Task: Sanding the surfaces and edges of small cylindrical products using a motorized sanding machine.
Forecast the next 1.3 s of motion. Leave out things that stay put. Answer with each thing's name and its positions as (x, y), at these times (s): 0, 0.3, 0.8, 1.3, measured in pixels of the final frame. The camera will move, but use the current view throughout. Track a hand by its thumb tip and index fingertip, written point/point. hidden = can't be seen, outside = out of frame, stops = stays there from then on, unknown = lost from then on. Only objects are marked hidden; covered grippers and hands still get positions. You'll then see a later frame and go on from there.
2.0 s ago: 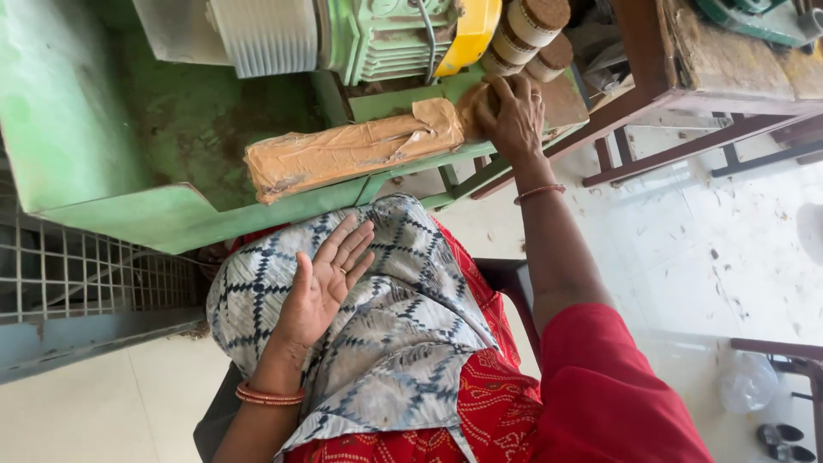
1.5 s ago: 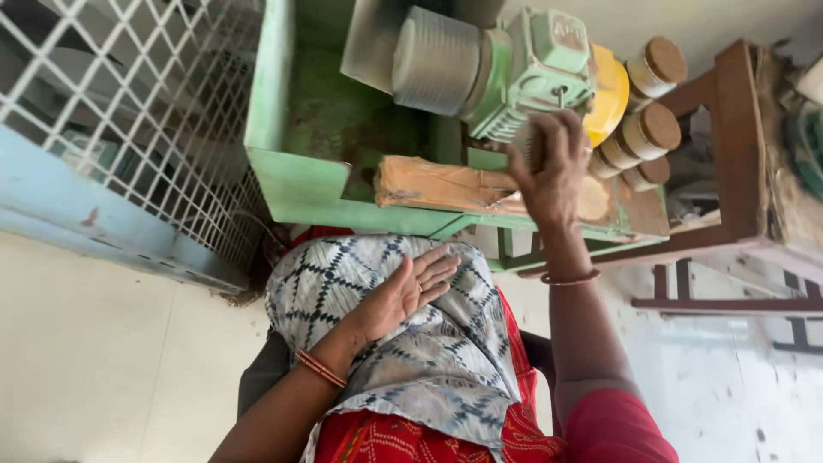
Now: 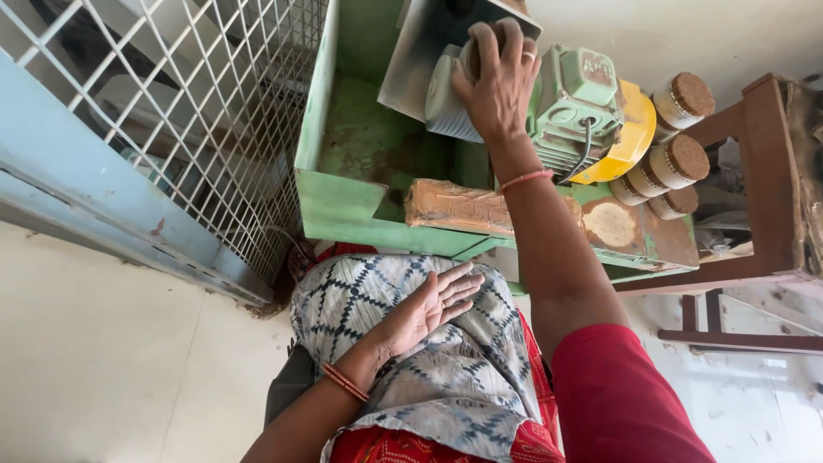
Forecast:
brown cylinder with white mesh band: (486, 54) (482, 83) (636, 187) (618, 214)
right hand: (457, 63)/(475, 28) (453, 95)/(474, 60) (606, 187)/(639, 163) (595, 212)/(620, 191)

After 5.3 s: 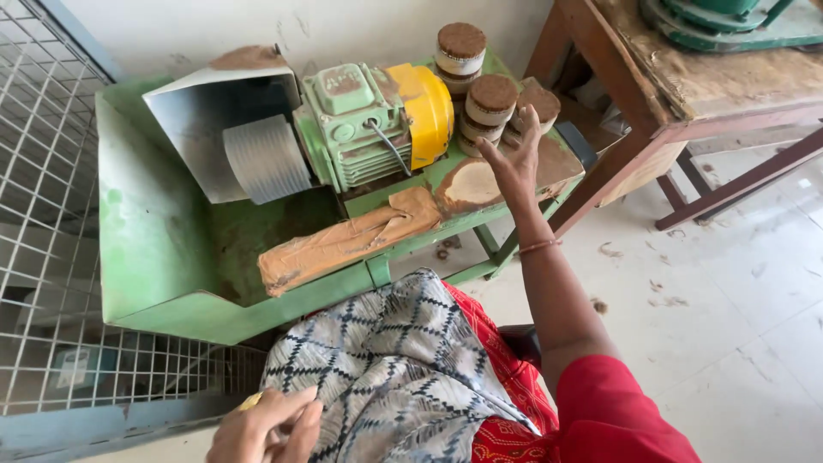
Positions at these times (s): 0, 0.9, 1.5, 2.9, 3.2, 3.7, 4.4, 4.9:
brown cylinder with white mesh band: (490, 99) (479, 187) (267, 185) (248, 138) (267, 163) (276, 191) (263, 154) (272, 175)
left hand: (305, 444)/(301, 432) (381, 327)/(381, 333) (363, 338)/(366, 344) (379, 343)/(372, 343) (382, 344)/(376, 345) (388, 347)/(381, 347) (393, 349)/(385, 346) (395, 349)/(386, 346)
right hand: (478, 141)/(533, 105) (518, 181)/(475, 157) (264, 199)/(244, 170) (234, 152)/(222, 126) (257, 179)/(244, 155) (267, 202)/(248, 177) (251, 168)/(237, 142) (262, 183)/(244, 158)

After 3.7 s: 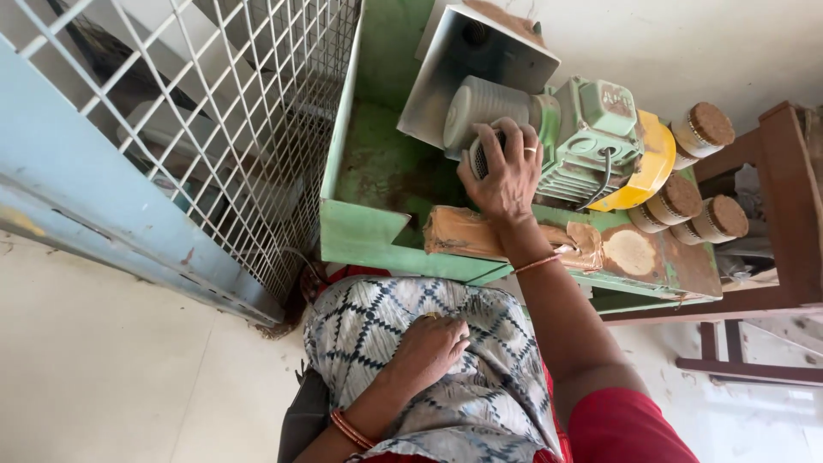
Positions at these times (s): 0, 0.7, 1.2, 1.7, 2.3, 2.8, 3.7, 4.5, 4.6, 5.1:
brown cylinder with white mesh band: (491, 153) (504, 112) (498, 136) (488, 150) (492, 160) (472, 133) (514, 66) (498, 118) (488, 148) (511, 129)
right hand: (467, 153)/(478, 124) (476, 114)/(491, 85) (474, 134)/(487, 105) (462, 151)/(473, 119) (468, 156)/(479, 128) (448, 135)/(460, 102) (491, 71)/(510, 33) (468, 120)/(484, 88) (462, 151)/(473, 117) (486, 132)/(501, 101)

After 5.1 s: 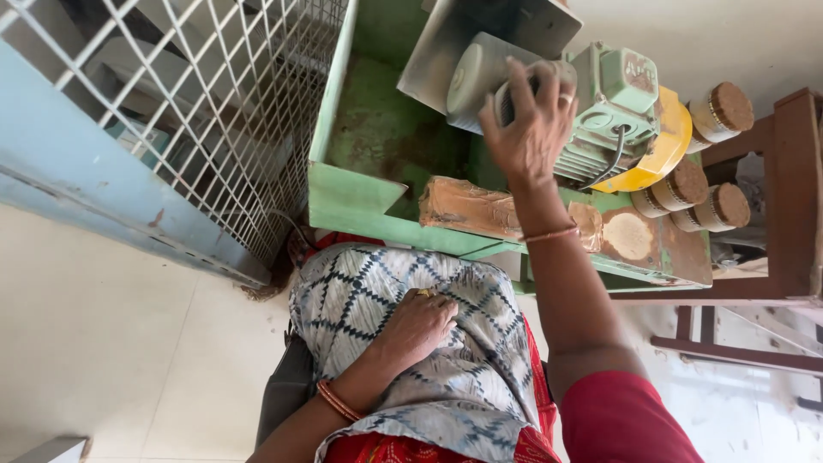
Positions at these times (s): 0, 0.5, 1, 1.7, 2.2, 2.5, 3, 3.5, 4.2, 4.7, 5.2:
brown cylinder with white mesh band: (519, 98) (498, 54) (516, 32) (505, 71) (514, 51) (517, 100) (520, 118) (520, 92) (426, 290) (624, 235) (618, 237)
left hand: (452, 325)/(446, 314) (454, 325)/(448, 316) (452, 327)/(447, 317) (453, 326)/(447, 315) (453, 324)/(447, 315) (452, 326)/(448, 315) (454, 326)/(449, 314) (453, 320)/(447, 312) (394, 265)/(438, 262) (412, 267)/(469, 264) (423, 270)/(476, 268)
right hand: (492, 98)/(512, 65) (469, 56)/(489, 17) (485, 32)/outside (483, 72)/(500, 29) (486, 57)/(502, 20) (486, 102)/(503, 65) (493, 115)/(510, 80) (492, 91)/(510, 53) (409, 325)/(422, 266) (611, 226)/(638, 210) (597, 238)/(627, 210)

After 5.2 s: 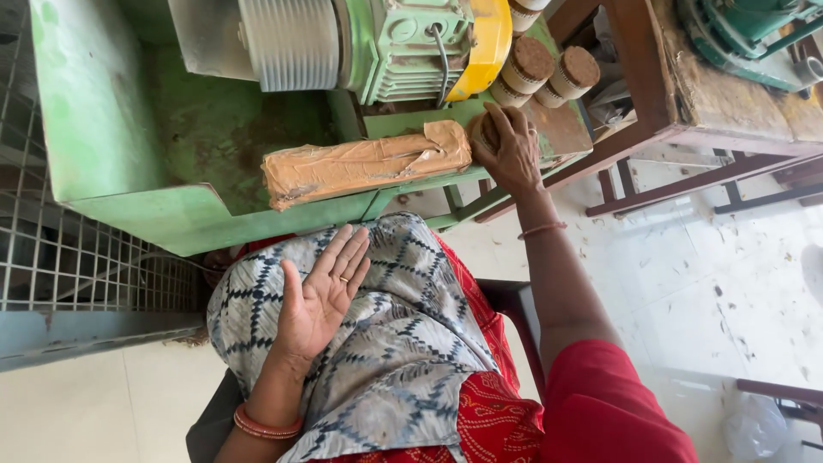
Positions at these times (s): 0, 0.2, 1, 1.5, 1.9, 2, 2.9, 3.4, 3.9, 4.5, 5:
brown cylinder with white mesh band: (491, 132) (510, 126) (268, 23) (280, 38) (287, 61) (288, 65) outside (514, 86) (501, 122) (562, 93) (591, 54)
right hand: (473, 143)/(488, 102) (491, 130)/(510, 96) (253, 49)/outside (263, 61)/(256, 14) (274, 94)/(259, 39) (276, 101)/(261, 49) (251, 23)/outside (485, 91)/(511, 52) (479, 130)/(509, 95) (538, 96)/(565, 65) (558, 68)/(593, 64)

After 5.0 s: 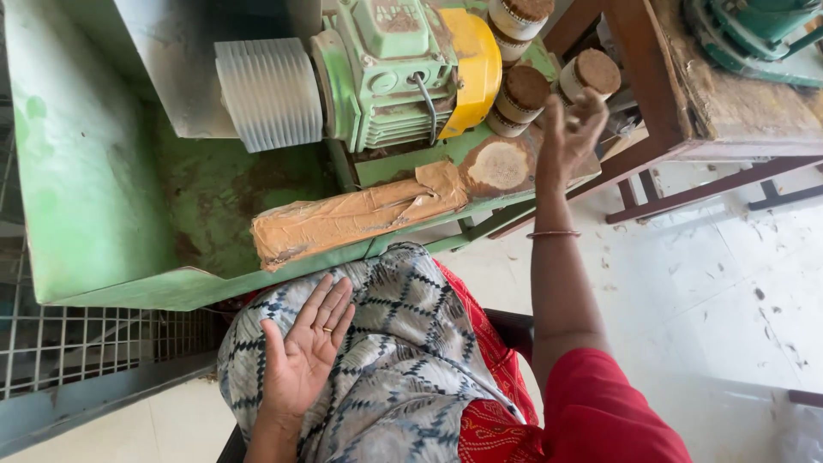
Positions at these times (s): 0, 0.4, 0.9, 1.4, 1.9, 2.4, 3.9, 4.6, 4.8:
brown cylinder with white mesh band: (522, 93) (537, 108) (501, 156) (239, 98) (258, 120) (261, 159) (239, 50) (234, 110) (265, 138)
left hand: (259, 318)/(332, 277) (259, 321)/(331, 283) (268, 322)/(335, 282) (252, 339)/(322, 290) (259, 333)/(329, 290) (259, 331)/(333, 289) (377, 349)/(354, 312) stops
right hand: (551, 99)/(588, 90) (515, 115)/(564, 101) (541, 146)/(507, 121) (217, 116)/(204, 67) (236, 127)/(224, 82) (244, 162)/(227, 120) (216, 59)/(198, 3) (214, 118)/(194, 70) (250, 151)/(230, 107)

